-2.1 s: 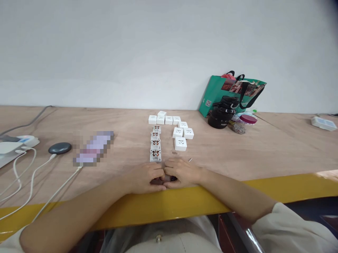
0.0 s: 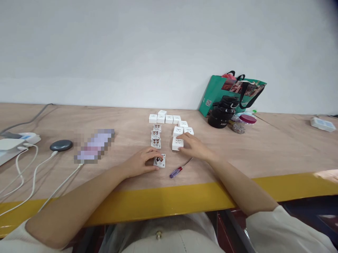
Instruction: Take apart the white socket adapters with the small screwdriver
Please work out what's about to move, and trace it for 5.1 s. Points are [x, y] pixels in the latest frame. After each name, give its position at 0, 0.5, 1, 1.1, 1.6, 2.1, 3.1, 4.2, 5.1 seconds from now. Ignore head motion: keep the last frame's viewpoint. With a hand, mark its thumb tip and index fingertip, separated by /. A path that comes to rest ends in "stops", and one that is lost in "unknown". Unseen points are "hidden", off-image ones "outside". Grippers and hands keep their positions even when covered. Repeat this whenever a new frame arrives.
white socket adapter cover: [177, 143] [160, 158] [160, 158] [161, 159] [162, 159] [165, 161] stops
small screwdriver with purple and red handle: [180, 169] [180, 169] [177, 168] [178, 158] [181, 143] [173, 151] [170, 156] [182, 142] [178, 140]
left hand: [159, 168]/[163, 159] [161, 172]/[160, 144] [161, 168]/[163, 151] [161, 169]/[163, 151] [164, 169]/[165, 150] [168, 169]/[167, 154] [167, 170]/[167, 154] [164, 157]/[168, 158] [166, 172]/[168, 150]
right hand: [181, 148]/[176, 140] [161, 169]/[159, 158] [176, 173]/[174, 174] [177, 160]/[173, 161] [179, 143]/[179, 146] [165, 155]/[161, 156] [164, 157]/[163, 159] [173, 141]/[172, 145] [187, 124]/[179, 132]

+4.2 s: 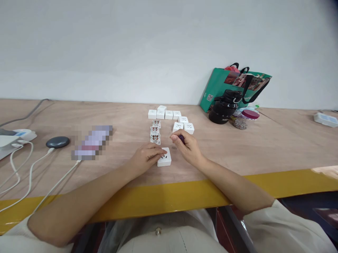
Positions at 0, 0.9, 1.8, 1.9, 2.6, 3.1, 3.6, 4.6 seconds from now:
small screwdriver with purple and red handle: [182, 138] [178, 136] [175, 138] [174, 138] [174, 138] [174, 139] [172, 140] [171, 142]
left hand: [163, 154]/[167, 154] [166, 168]/[167, 146] stops
right hand: [172, 137]/[171, 141] [187, 119]/[178, 128] [180, 124]/[173, 130] [180, 123]/[173, 130] [179, 121]/[173, 130] [178, 121]/[172, 129] [174, 125]/[169, 131] [171, 132]/[168, 135]

